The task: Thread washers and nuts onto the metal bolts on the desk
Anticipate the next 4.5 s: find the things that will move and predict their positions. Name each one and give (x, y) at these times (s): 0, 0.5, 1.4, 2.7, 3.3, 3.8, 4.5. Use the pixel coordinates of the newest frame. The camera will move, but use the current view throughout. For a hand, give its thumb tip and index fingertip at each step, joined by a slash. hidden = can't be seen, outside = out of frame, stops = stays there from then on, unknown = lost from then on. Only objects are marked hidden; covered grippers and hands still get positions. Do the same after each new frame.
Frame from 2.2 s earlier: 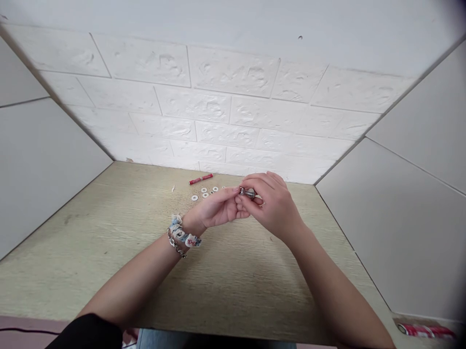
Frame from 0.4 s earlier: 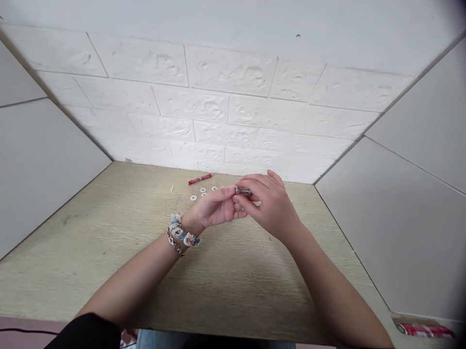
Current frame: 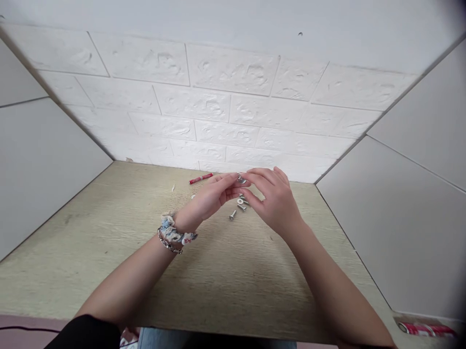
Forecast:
left hand: (238, 175)/(248, 180) (246, 184)/(248, 180) stops
right hand: (244, 189)/(240, 178) (243, 190)/(239, 182) (249, 183)/(248, 177) (259, 179)/(258, 174) (253, 183)/(250, 180) (256, 182)/(257, 180) (252, 188)/(259, 185)

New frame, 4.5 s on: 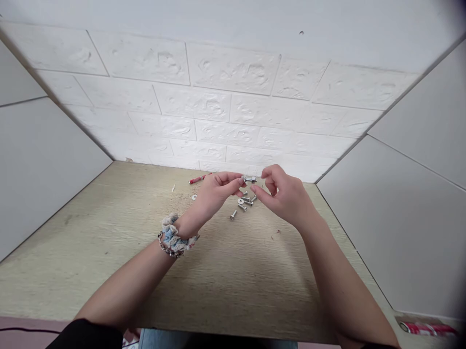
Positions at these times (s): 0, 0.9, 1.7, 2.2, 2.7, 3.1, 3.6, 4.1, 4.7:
right hand: (254, 187)/(261, 184) (252, 188)/(259, 186) (253, 190)/(264, 195) (253, 191)/(262, 192) (253, 192)/(259, 187) (252, 189)/(257, 188) (251, 186)/(255, 186) (250, 186)/(248, 183) (254, 184)/(258, 196)

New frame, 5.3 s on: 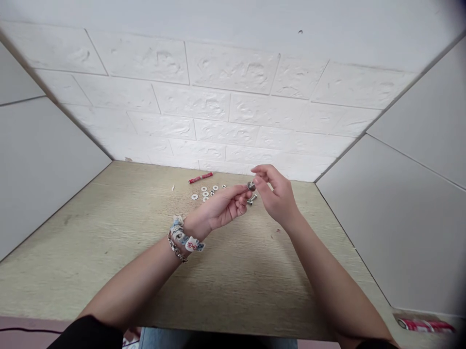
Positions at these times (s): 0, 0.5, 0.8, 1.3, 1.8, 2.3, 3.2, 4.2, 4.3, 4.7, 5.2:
silver bolt with washer: (251, 186) (248, 182) (245, 183) (239, 179) (239, 179) (238, 179) hidden (248, 182) (248, 181) (250, 181) (246, 182)
silver hex nut: (251, 186) (248, 181) (244, 180) (239, 179) (239, 179) (238, 179) hidden (245, 181) stops
left hand: (248, 188)/(249, 192) (244, 186)/(248, 188) (242, 176)/(247, 189) (237, 172)/(242, 180) (237, 171)/(244, 181) (235, 171)/(242, 181) (246, 183)/(249, 187) (243, 178)/(247, 184) (245, 179)/(249, 184) (247, 180)/(251, 179) (248, 183)/(255, 177)
right hand: (255, 178)/(253, 177) (247, 183)/(242, 182) (245, 187)/(241, 182) (245, 189)/(241, 194) (256, 182)/(252, 195) (247, 188)/(242, 195) (245, 185)/(241, 185) (245, 185)/(243, 181) (245, 185)/(243, 181) (247, 185)/(246, 182) (250, 184)/(247, 182)

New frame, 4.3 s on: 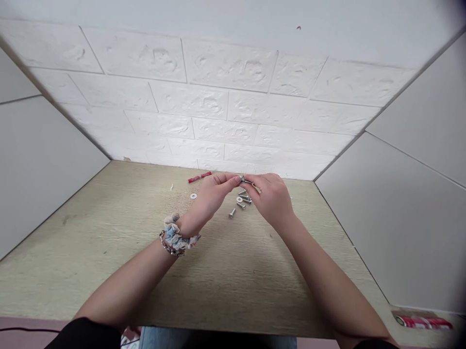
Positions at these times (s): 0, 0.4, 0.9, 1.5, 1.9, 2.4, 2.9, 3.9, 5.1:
silver bolt with washer: (246, 180) (249, 180) (245, 181) (242, 181) (244, 184) (245, 185) (244, 185) hidden (283, 201)
silver hex nut: (243, 179) (246, 179) (243, 179) (242, 178) (244, 182) (245, 182) (244, 181) hidden (283, 199)
left hand: (243, 178)/(247, 183) (245, 178)/(249, 178) (246, 182)/(253, 176) (244, 181)/(249, 173) (243, 182)/(243, 164) (237, 187)/(242, 181) (245, 197)/(250, 170) (208, 199)/(212, 199) (205, 200)/(207, 199)
right hand: (244, 184)/(242, 180) (245, 184)/(244, 181) (248, 183)/(246, 181) (246, 191)/(240, 175) (247, 191)/(241, 180) (248, 192)/(244, 181) (246, 192)/(242, 179) (286, 201)/(285, 198) (247, 202)/(236, 201)

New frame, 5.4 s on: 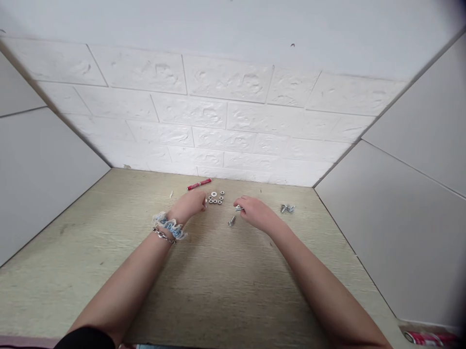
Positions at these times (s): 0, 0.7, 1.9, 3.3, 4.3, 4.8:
silver bolt: hidden hidden (237, 192) (240, 188) (216, 171) (223, 176)
flat washer: (206, 201) (205, 198) hidden (235, 186) (216, 170) (222, 175)
left hand: (202, 209)/(202, 209) (202, 211)/(202, 210) (232, 190)/(240, 186) (239, 188)/(242, 190) (223, 176)/(222, 173) (229, 181)/(229, 177)
right hand: (245, 210)/(234, 208) (243, 209)/(234, 209) (241, 194)/(241, 185) (234, 195)/(234, 184) (221, 203)/(217, 202) (227, 201)/(225, 203)

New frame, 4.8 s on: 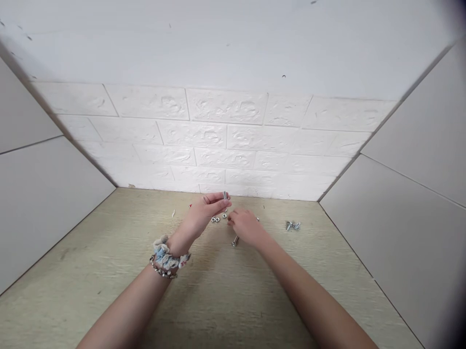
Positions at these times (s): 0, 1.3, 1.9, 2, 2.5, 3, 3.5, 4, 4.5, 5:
silver bolt: (226, 196) (241, 206) (241, 206) (240, 207) (242, 206) (251, 215) (250, 211) (253, 208) (251, 211) (243, 205)
flat washer: (225, 196) (235, 208) (235, 208) (234, 207) (236, 208) (244, 207) (251, 207) (254, 204) (253, 207) (243, 201)
left hand: (231, 202)/(232, 197) (236, 208)/(237, 205) (236, 208)/(237, 205) (236, 208)/(237, 206) (239, 210)/(239, 207) (247, 221)/(253, 224) (242, 222)/(251, 222) (245, 218)/(251, 217) (241, 223)/(254, 222) (235, 219)/(249, 216)
right hand: (230, 220)/(228, 222) (251, 204)/(245, 200) (247, 208)/(242, 201) (247, 209)/(242, 202) (249, 205)/(242, 200) (251, 201)/(252, 222) (262, 196)/(267, 226) (258, 201)/(249, 195) (260, 201)/(245, 201) (278, 190)/(242, 203)

